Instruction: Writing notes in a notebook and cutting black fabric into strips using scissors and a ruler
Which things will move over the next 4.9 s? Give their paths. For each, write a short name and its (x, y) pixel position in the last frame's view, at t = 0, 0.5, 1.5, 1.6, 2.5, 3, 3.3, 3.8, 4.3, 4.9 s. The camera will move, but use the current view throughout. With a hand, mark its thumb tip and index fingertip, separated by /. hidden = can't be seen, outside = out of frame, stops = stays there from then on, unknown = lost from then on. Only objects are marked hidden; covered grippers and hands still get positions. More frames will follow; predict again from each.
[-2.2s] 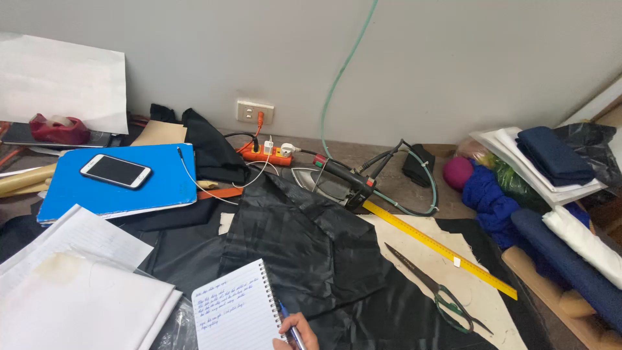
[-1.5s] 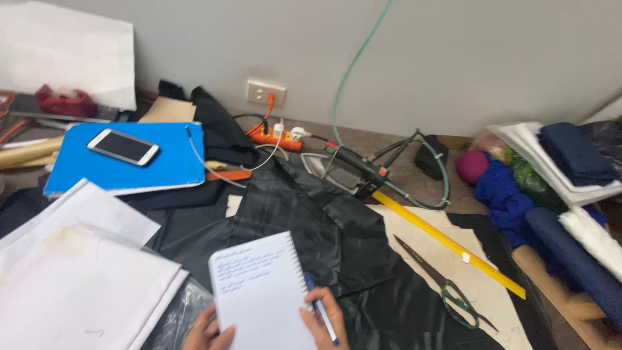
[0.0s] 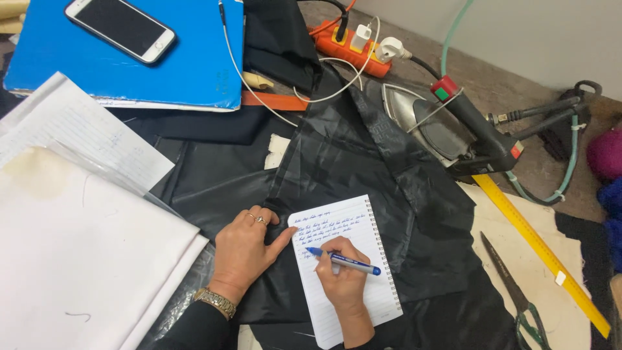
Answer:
blue and silver pen: (343, 261) (341, 259) (344, 258) (346, 258) (353, 255) (348, 255) (350, 255) (352, 254) stops
right hand: (323, 250)/(321, 254) (321, 251)/(321, 255) (324, 250)/(323, 252) (324, 249)/(325, 251) (332, 247)/(332, 248) (327, 246)/(328, 250) (328, 247)/(330, 249) (331, 245)/(332, 248) stops

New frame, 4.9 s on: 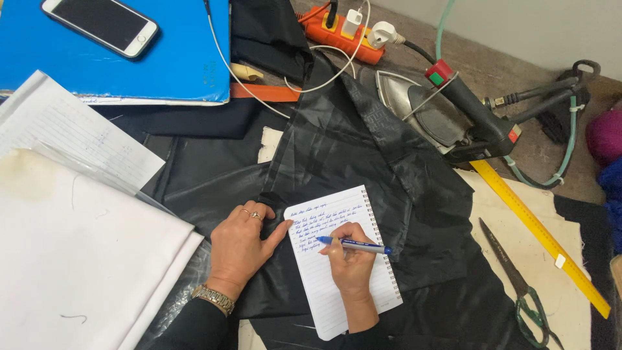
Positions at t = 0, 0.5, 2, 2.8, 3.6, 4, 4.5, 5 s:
blue and silver pen: (354, 244) (352, 244) (358, 242) (360, 241) (361, 239) (370, 236) (366, 239) (365, 238)
right hand: (333, 236)/(333, 241) (330, 235)/(330, 238) (333, 234)/(335, 239) (338, 232)/(339, 236) (341, 231)/(341, 235) (349, 228)/(350, 224) (343, 232)/(345, 234) (343, 231)/(344, 234)

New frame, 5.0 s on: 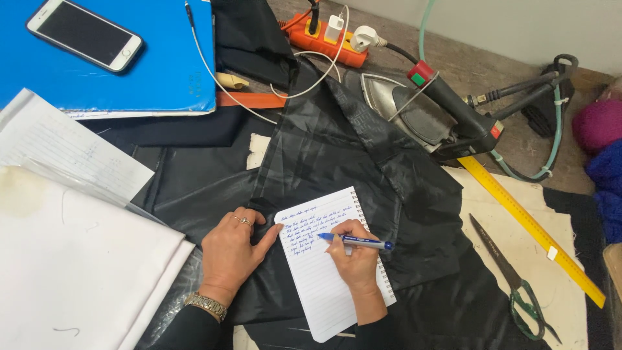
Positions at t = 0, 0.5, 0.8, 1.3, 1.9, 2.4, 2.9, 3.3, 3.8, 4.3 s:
blue and silver pen: (355, 240) (357, 240) (359, 240) (360, 238) (363, 238) (364, 237) (366, 236) (366, 237) (366, 237) (382, 228)
right hand: (333, 234)/(334, 237) (334, 232)/(336, 233) (336, 232)/(337, 237) (339, 231)/(339, 235) (343, 230)/(343, 234) (345, 231)/(344, 232) (345, 232)/(346, 234) (345, 230)/(344, 232) (345, 230)/(344, 233) (364, 219)/(365, 216)

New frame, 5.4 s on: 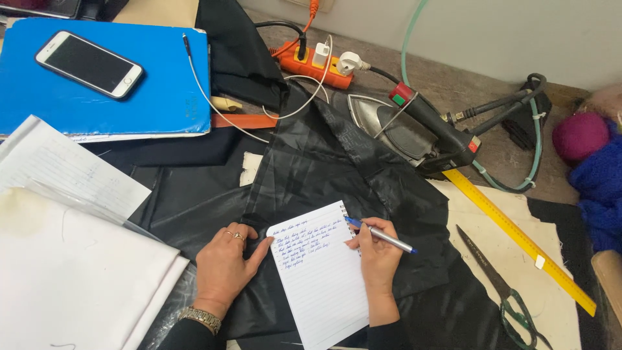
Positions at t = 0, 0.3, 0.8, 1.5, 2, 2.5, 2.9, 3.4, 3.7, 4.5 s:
blue and silver pen: (381, 234) (375, 236) (379, 234) (379, 233) (367, 243) (374, 239) stops
right hand: (363, 227)/(365, 223) (356, 229)/(356, 226) (361, 227)/(362, 224) (360, 226)/(361, 223) (348, 238)/(347, 240) (356, 231)/(355, 234) stops

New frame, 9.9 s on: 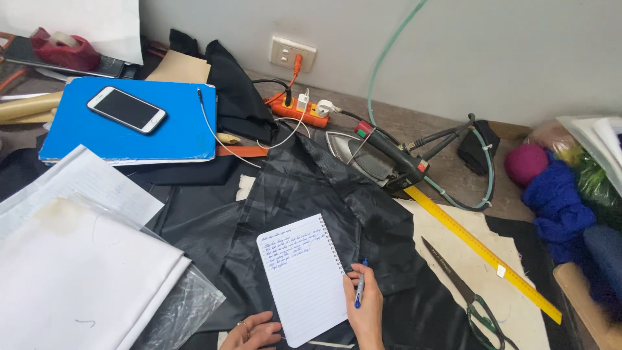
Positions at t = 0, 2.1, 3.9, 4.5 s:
white spiral notebook: (304, 279) (283, 297) (257, 333) (269, 324)
blue and silver pen: (362, 284) (352, 322) (313, 326) (400, 333)
right hand: (346, 277)/(351, 268) (334, 325)/(343, 325) (288, 329)/(304, 303) (367, 315)/(374, 307)

